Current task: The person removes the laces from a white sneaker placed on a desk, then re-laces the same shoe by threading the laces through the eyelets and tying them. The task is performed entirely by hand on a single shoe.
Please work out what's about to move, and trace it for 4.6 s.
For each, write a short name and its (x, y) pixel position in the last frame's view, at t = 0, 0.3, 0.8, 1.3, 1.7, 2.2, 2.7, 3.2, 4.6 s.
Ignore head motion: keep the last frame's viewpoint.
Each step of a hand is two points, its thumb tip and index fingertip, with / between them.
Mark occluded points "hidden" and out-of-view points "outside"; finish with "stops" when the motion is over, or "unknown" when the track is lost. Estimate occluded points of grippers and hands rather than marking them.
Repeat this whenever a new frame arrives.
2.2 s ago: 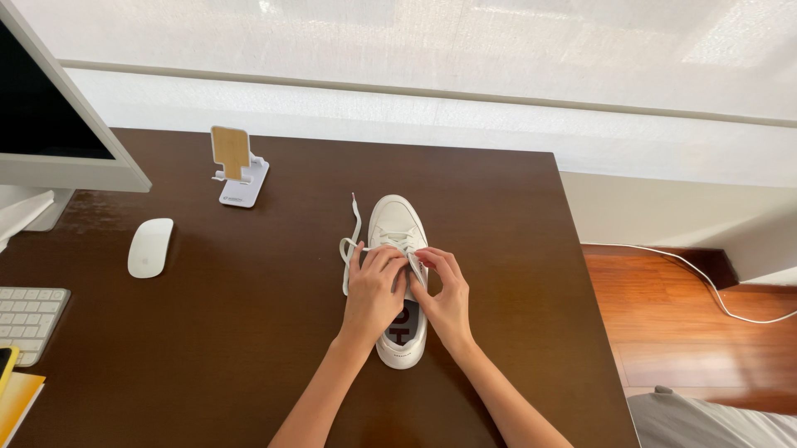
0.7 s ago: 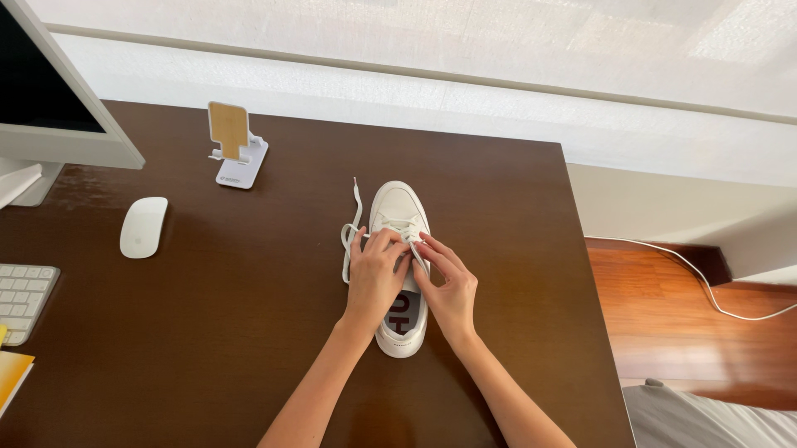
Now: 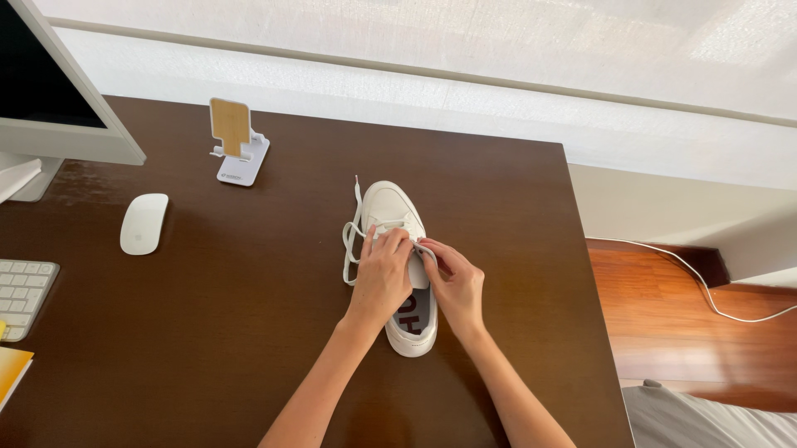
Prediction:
white shoelace: (384, 233) (385, 235) (383, 233) (384, 231) (384, 241) (396, 235) (398, 233) (415, 235) (407, 232)
left hand: (405, 257)/(412, 247) (408, 263)/(412, 249) (408, 259)/(412, 250) (409, 256)/(410, 245) (359, 233)/(357, 237) (408, 258)/(384, 255) (393, 260)/(391, 243) (403, 251)/(402, 243) (401, 253)/(404, 227)
right hand: (426, 254)/(423, 240) (420, 262)/(417, 239) (423, 250)/(423, 232) (421, 251)/(421, 235) (421, 254)/(424, 233) (429, 255)/(419, 245) (410, 267)/(412, 255) (472, 234)/(459, 243) (417, 252)/(420, 231)

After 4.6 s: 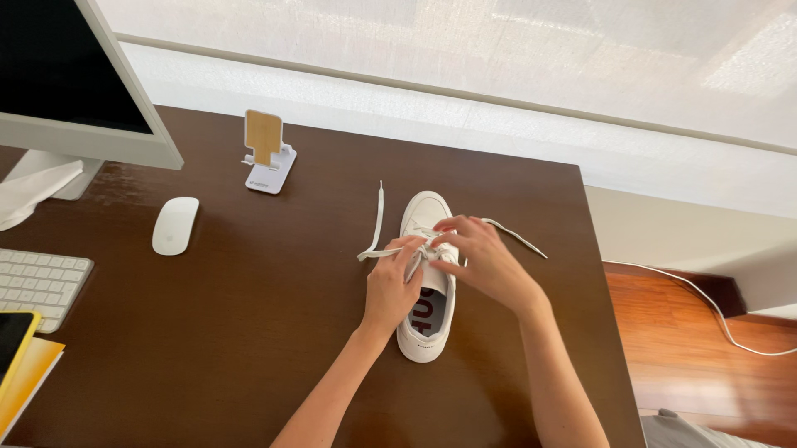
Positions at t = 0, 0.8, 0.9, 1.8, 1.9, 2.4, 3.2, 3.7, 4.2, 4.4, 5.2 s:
white shoelace: (426, 245) (430, 251) (431, 251) (436, 241) (438, 242) (427, 243) (443, 243) (426, 245) stops
left hand: (419, 266)/(423, 240) (414, 268)/(426, 240) (414, 268)/(423, 237) (413, 270)/(423, 253) (415, 271)/(425, 250) (413, 270)/(420, 246) (411, 274)/(426, 251) (420, 269)/(423, 247) (417, 263)/(421, 252) (415, 266)/(427, 253) (420, 275)/(421, 258)
right hand: (435, 266)/(439, 245) (442, 274)/(425, 257) (440, 271)/(426, 253) (473, 228)/(474, 206) (473, 226)/(473, 198) (439, 259)/(438, 256) (482, 213)/(488, 196) (430, 254)/(436, 252) (445, 264)/(446, 259) (449, 268)/(442, 258) (443, 256)/(439, 246)

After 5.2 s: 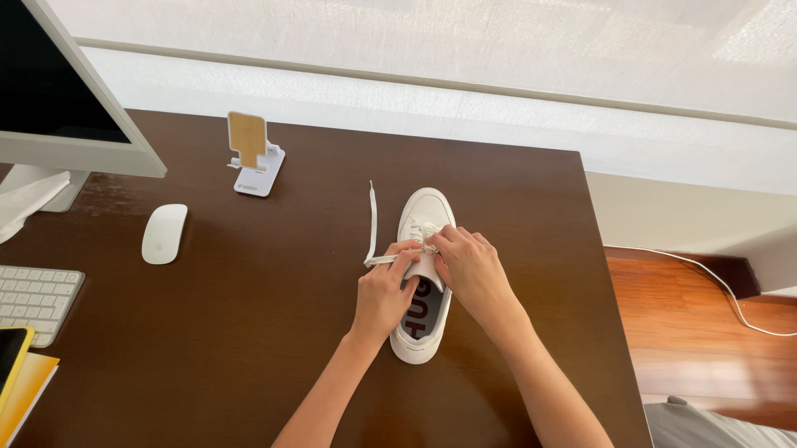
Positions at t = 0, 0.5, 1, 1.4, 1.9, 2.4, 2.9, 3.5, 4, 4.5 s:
left hand: (415, 275)/(415, 257) (414, 271)/(414, 259) (413, 271)/(413, 263) (413, 270)/(413, 263) (413, 272)/(415, 267) (412, 271)/(415, 267) (414, 273)/(415, 267) (416, 281)/(418, 236) (410, 280)/(417, 243) (407, 279)/(415, 257)
right hand: (438, 254)/(433, 244) (437, 247)/(436, 238) (435, 248)/(434, 245) (429, 252)/(419, 243) (435, 245)/(426, 239) (432, 243)/(427, 237) (457, 208)/(455, 203) (457, 255)/(451, 241) (436, 254)/(435, 244) (435, 250)/(433, 245)

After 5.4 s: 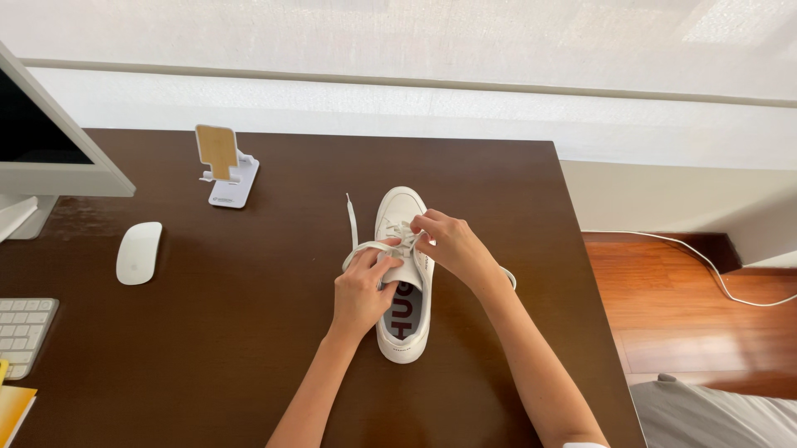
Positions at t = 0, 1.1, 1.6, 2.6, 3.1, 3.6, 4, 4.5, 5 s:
white shoelace: (403, 240) (412, 244) (437, 239) (410, 237) (412, 238) (418, 237) (438, 241) (411, 236) (419, 234)
left hand: (392, 279)/(397, 265) (401, 280)/(403, 268) (399, 278)/(401, 268) (394, 278)/(400, 262) (393, 276)/(401, 261) (393, 278)/(402, 261) (395, 278)/(402, 252) (401, 284)/(411, 259) (407, 284)/(409, 232)
right hand: (420, 242)/(418, 235) (437, 239)/(434, 236) (499, 193)/(494, 180) (427, 246)/(420, 239) (430, 244)/(422, 242) (445, 237)/(435, 231) (483, 227)/(478, 220) (424, 234)/(419, 227) (438, 213)/(423, 198)

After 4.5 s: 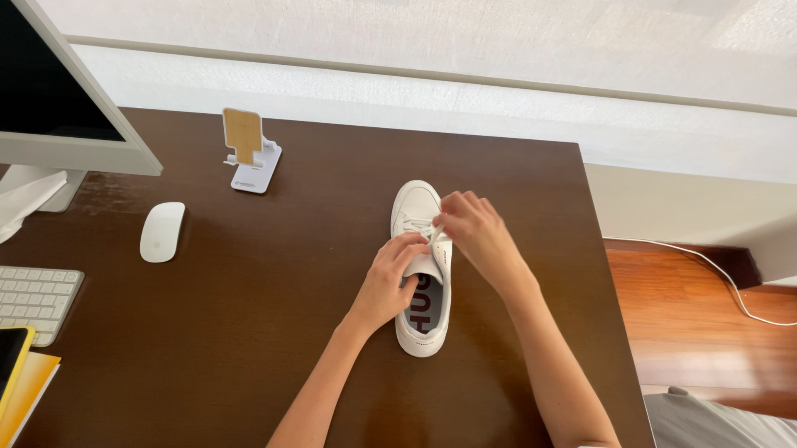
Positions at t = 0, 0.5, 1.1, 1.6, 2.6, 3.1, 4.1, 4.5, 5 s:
white shoelace: (428, 230) (438, 228) (395, 232) (404, 237) (408, 238) stops
left hand: (416, 278)/(428, 253) (423, 278)/(427, 226) (295, 228)/(288, 200) (346, 226)/(344, 215) (408, 254)/(404, 249) stops
right hand: (441, 230)/(437, 222) (458, 208)/(444, 193) (444, 231)/(435, 225) (422, 247)/(418, 246) (412, 251)/(419, 239) (414, 250)/(418, 246) (413, 254)/(413, 248) (416, 251)/(412, 250) (427, 253)/(429, 250)

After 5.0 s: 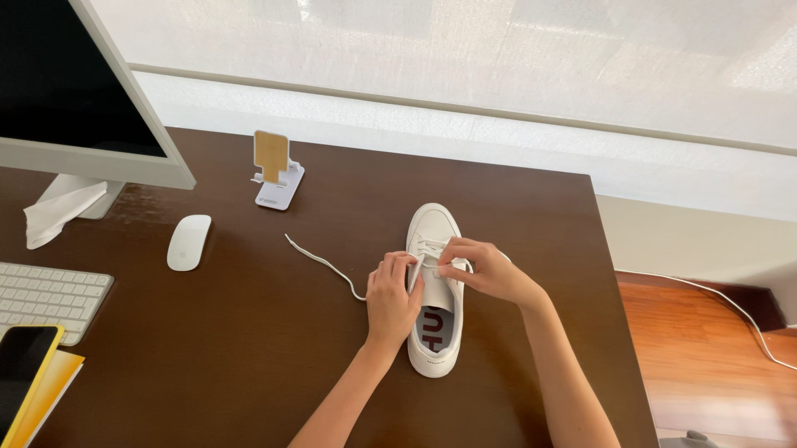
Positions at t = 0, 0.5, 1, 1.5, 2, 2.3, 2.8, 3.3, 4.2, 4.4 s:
white shoelace: (426, 254) (422, 253) (430, 255) (425, 248) (427, 249) (433, 252) (450, 256) (443, 253) stops
right hand: (439, 273)/(441, 270) (428, 269)/(428, 269) (463, 294)/(462, 294) (429, 267)/(435, 258) (425, 263)/(422, 262) (429, 271)/(428, 274) (492, 285)/(487, 284) (461, 262)/(462, 256) (450, 289)/(451, 289) (463, 295)/(460, 292)

